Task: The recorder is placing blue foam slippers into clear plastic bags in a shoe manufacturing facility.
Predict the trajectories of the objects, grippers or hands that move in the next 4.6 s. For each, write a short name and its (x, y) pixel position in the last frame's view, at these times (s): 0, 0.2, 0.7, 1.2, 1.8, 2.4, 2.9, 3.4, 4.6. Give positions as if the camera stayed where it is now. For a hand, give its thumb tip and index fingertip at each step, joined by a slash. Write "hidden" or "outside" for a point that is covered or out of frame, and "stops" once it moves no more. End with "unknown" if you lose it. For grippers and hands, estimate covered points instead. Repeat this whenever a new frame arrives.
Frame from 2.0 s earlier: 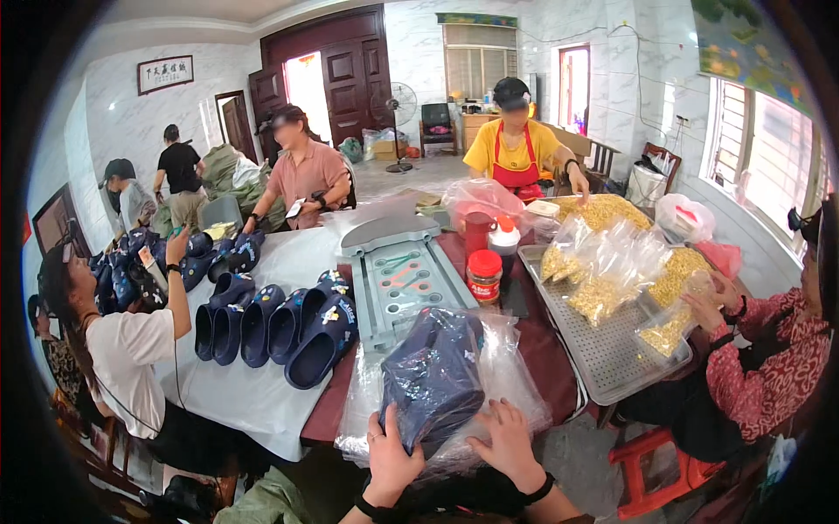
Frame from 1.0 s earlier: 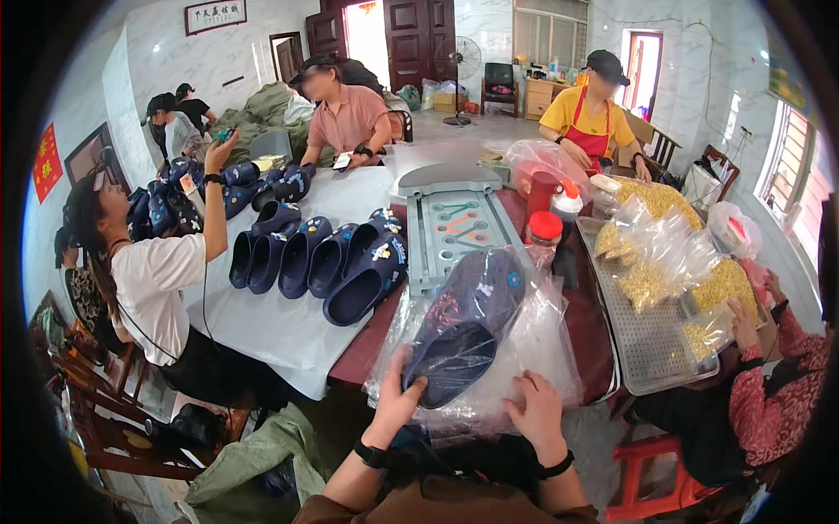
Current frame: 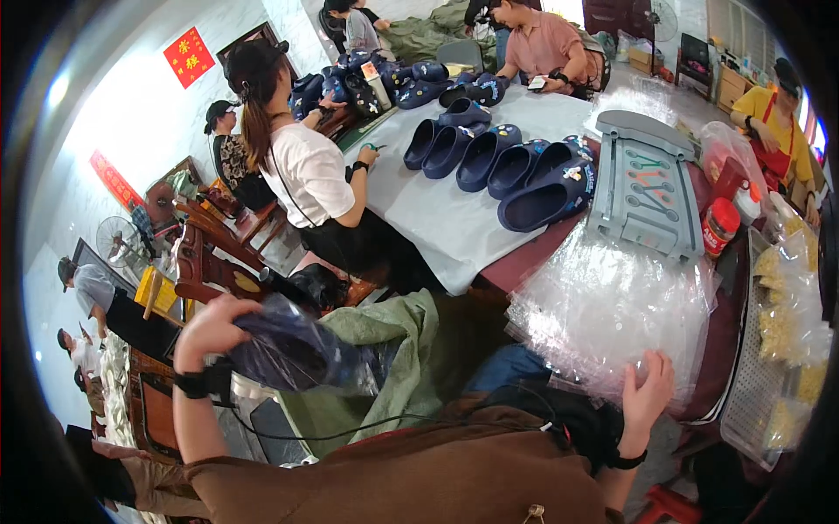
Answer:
pair of blue slippers in a clear plastic bag: (299, 348) (336, 361) (355, 387) (379, 392) (368, 405) hidden hidden hidden hidden
blue foam slipper with flower charm: (515, 168) (515, 168) (515, 168) (515, 168) (515, 168) (515, 168) (515, 168) (515, 168) (497, 220)
blue foam slipper with Alice charm: (548, 196) (548, 196) (548, 196) (548, 196) (548, 196) (548, 196) (548, 196) (556, 193) (536, 249)
left hand: (246, 340)/(259, 312) (300, 358)/(311, 335) (322, 376)/(336, 362) (369, 403)/(371, 386) (378, 382)/(376, 369) (420, 331)/(418, 311) (464, 355)/(481, 337) (548, 195)/(534, 172) (514, 264)/(510, 234)

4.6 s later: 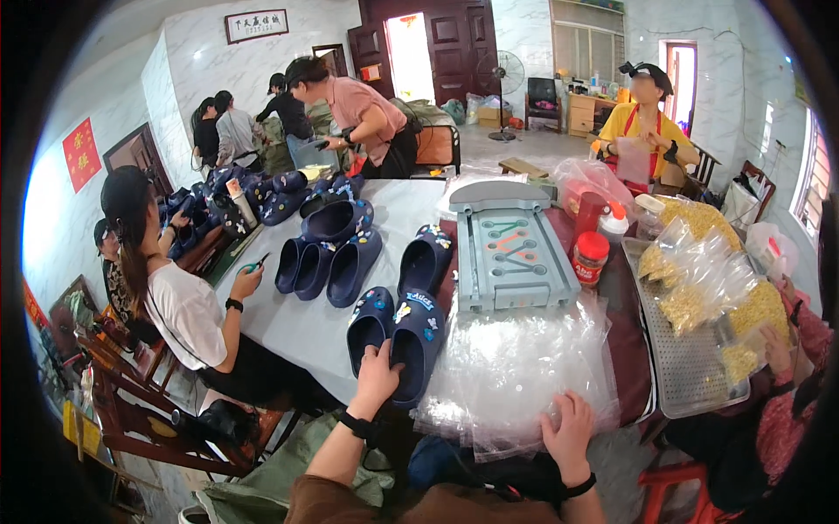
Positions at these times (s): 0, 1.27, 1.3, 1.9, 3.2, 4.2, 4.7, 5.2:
blue foam slipper with flower charm: (371, 330) (488, 352) (488, 353) (490, 373) (488, 375) (484, 376) (477, 366) (485, 343)
blue foam slipper with Alice charm: (416, 345) (536, 379) (537, 380) (541, 371) (538, 372) (537, 377) (545, 367) (550, 346)
left hand: (400, 364)/(387, 338) (497, 418)/(495, 387) (495, 420)/(494, 391) (487, 429)/(461, 389) (487, 443)/(450, 389) (496, 453)/(483, 429) (471, 433)/(464, 421) (469, 416)/(472, 398)
right hand: (544, 417)/(558, 399) (551, 404)/(564, 385) (554, 402)/(566, 383) (549, 406)/(572, 378) (548, 413)/(571, 384) (514, 445)/(528, 433) (529, 426)/(537, 417) (552, 424)/(554, 413)

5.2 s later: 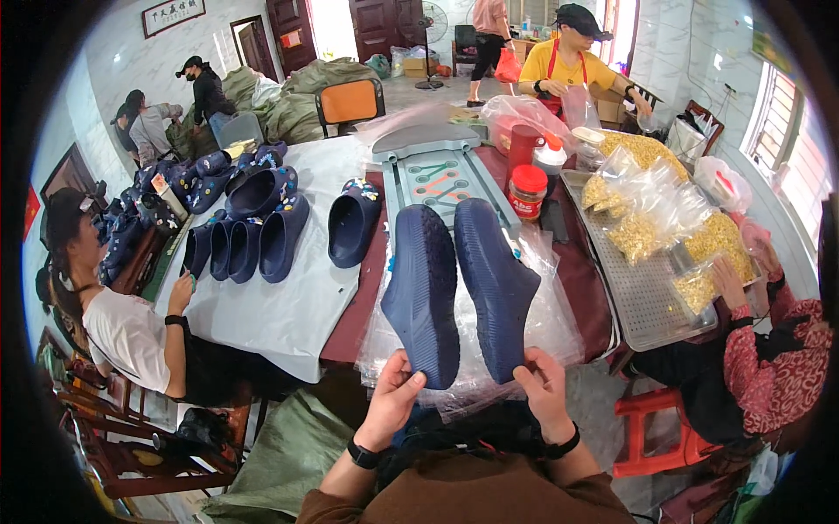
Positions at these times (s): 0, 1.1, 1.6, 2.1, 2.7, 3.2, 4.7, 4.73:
blue foam slipper with flower charm: (422, 295) (459, 308) (468, 316) (467, 307) (471, 307) (476, 305) (470, 305) (469, 305)
blue foam slipper with Alice charm: (496, 288) (496, 292) (504, 289) (507, 296) (511, 298) (508, 280) stops
left hand: (422, 375)/(421, 356) (478, 396)/(474, 355) (465, 388)/(464, 362) (473, 366)/(426, 316) (475, 364)/(429, 314) (480, 370)/(437, 317) (477, 367)/(460, 353) (477, 367)/(460, 352)
right hand: (512, 371)/(513, 359) (475, 370)/(526, 311) (504, 356)/(539, 312) (516, 363)/(526, 315) (510, 370)/(522, 317) (521, 362)/(533, 316) (493, 352)/(524, 293) (494, 351)/(524, 293)

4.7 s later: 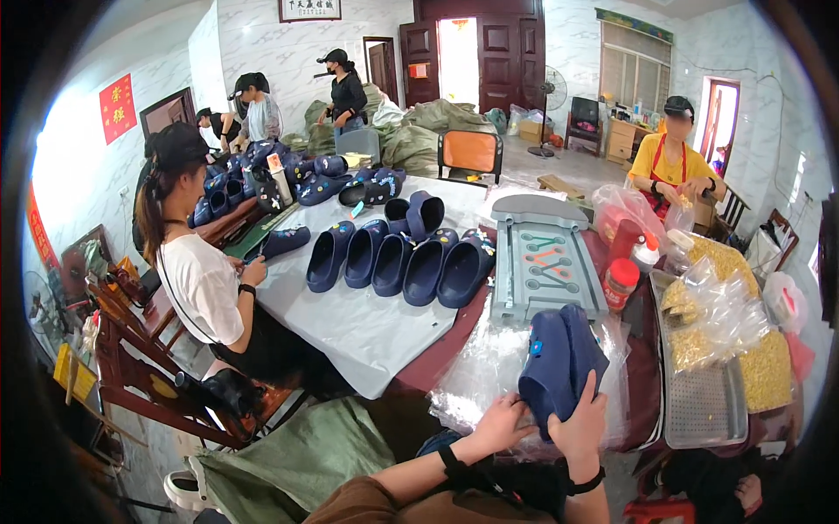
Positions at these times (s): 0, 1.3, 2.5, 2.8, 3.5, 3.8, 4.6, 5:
blue foam slipper with flower charm: (547, 373) (535, 378) (527, 374) (556, 371) (603, 390) (599, 391) (615, 442) (556, 464)
blue foam slipper with Alice charm: (585, 356) (580, 370) (569, 364) (589, 366) (639, 374) (635, 372) (603, 364) (566, 408)
clear plastic bag: hidden hidden hidden (582, 374) (582, 374) (582, 374) (560, 371) (581, 367)
left hand: (533, 429)/(523, 412) (520, 393)/(518, 383) (522, 398)/(512, 380) (528, 438)/(526, 403) (533, 441)/(551, 407) (526, 434)/(544, 412) (538, 389)/(539, 388) (530, 377)/(537, 367)
right hand: (555, 419)/(597, 375) (545, 423)/(595, 385) (537, 422)/(586, 380) (564, 421)/(602, 385) (606, 448)/(635, 407) (604, 449)/(632, 407) (631, 492)/(631, 439) (610, 504)/(606, 440)

